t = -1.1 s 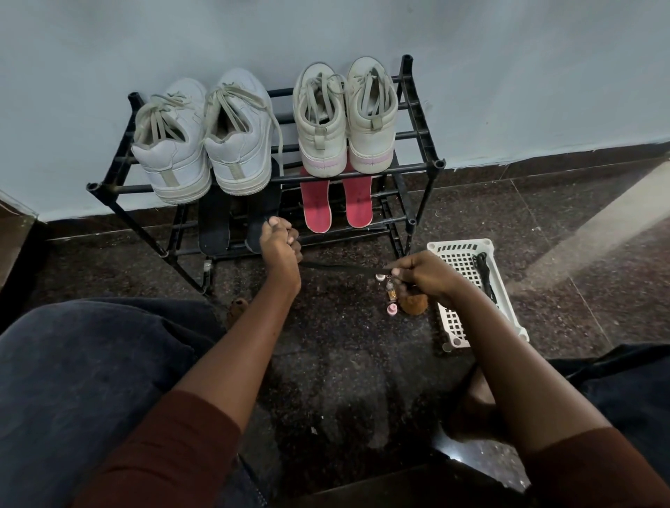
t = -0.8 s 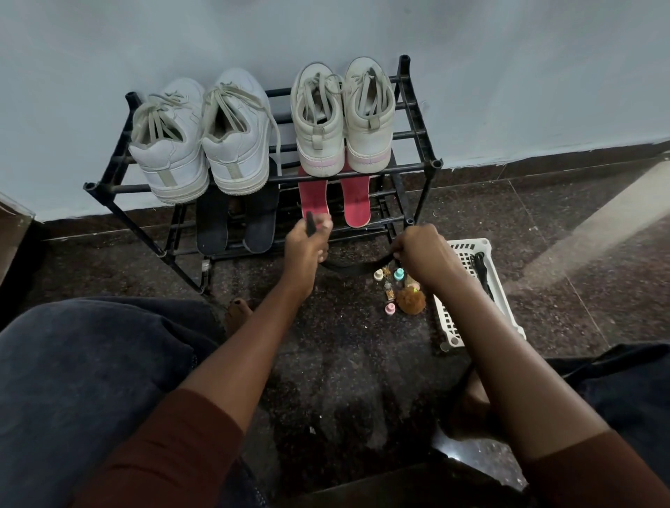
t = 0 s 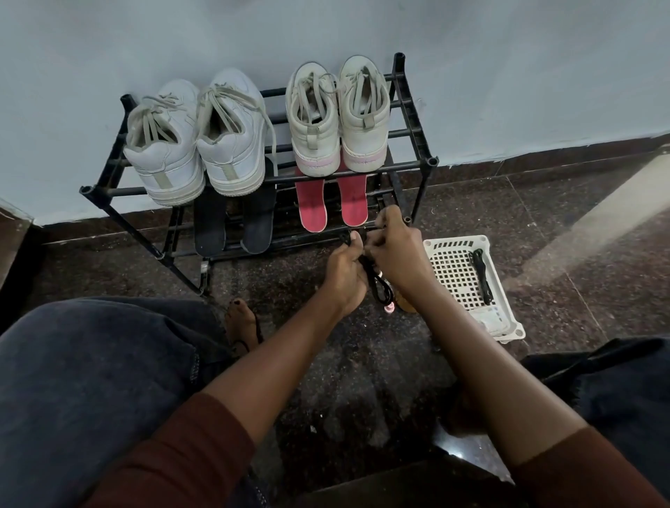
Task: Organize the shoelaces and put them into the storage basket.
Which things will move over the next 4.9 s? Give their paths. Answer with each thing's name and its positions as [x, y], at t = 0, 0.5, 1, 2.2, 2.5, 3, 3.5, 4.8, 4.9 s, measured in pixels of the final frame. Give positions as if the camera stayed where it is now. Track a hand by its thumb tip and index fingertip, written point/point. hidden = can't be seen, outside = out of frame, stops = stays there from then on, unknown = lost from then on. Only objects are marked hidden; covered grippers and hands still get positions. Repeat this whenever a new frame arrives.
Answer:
black shoelace: [377, 281] [389, 277] [466, 259] stops
small cream-capped bottle: [377, 274] [377, 274] [377, 274] [377, 274] [377, 275] [432, 286] [450, 301] stops
small pink bottle: [389, 307] [389, 307] [389, 307] [389, 305] [413, 302] [454, 297] [464, 299] stops
small teal bottle: [398, 272] [398, 272] [398, 272] [398, 272] [398, 272] [398, 272] [398, 272] [449, 311] [451, 316]
left hand: [358, 234]/[377, 237] [378, 256]/[385, 271] [462, 257]/[463, 261] [375, 284]/[369, 269] [379, 278]/[378, 269] [433, 289]/[433, 278] [455, 300]/[450, 284] [391, 309]/[392, 296] [389, 313]/[390, 300]
right hand: [371, 240]/[377, 228] [373, 281]/[378, 280] [470, 283]/[472, 271] [396, 301]/[393, 295] [393, 303]/[388, 307] [455, 291]/[455, 293] [468, 296]/[471, 294] [450, 313]/[451, 312] [454, 318]/[455, 317]

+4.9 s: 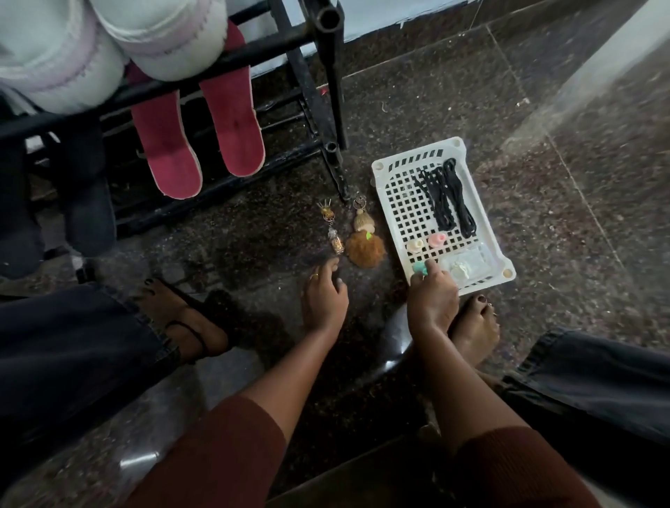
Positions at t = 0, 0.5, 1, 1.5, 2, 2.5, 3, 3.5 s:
brown pom-pom doll keychain: [365, 241] [365, 241] [358, 250] [352, 257] [348, 251] [360, 228] [429, 200] [433, 216]
tiny glass bottle keychain: [333, 230] [333, 230] [331, 223] [333, 221] [334, 217] [338, 209] [401, 200] [407, 203]
left hand: [337, 280]/[337, 261] [318, 262]/[317, 250] [330, 219]/[320, 219] [326, 221]/[325, 220] [326, 220]/[325, 210] [332, 214]/[334, 207] [397, 185]/[397, 181] [394, 180]/[405, 181]
right hand: [423, 273]/[424, 269] [405, 253]/[408, 250] [352, 204]/[359, 195] [355, 213]/[355, 211] [360, 205]/[351, 209] [358, 215]/[370, 183] [423, 163]/[420, 147] [411, 190]/[410, 168]

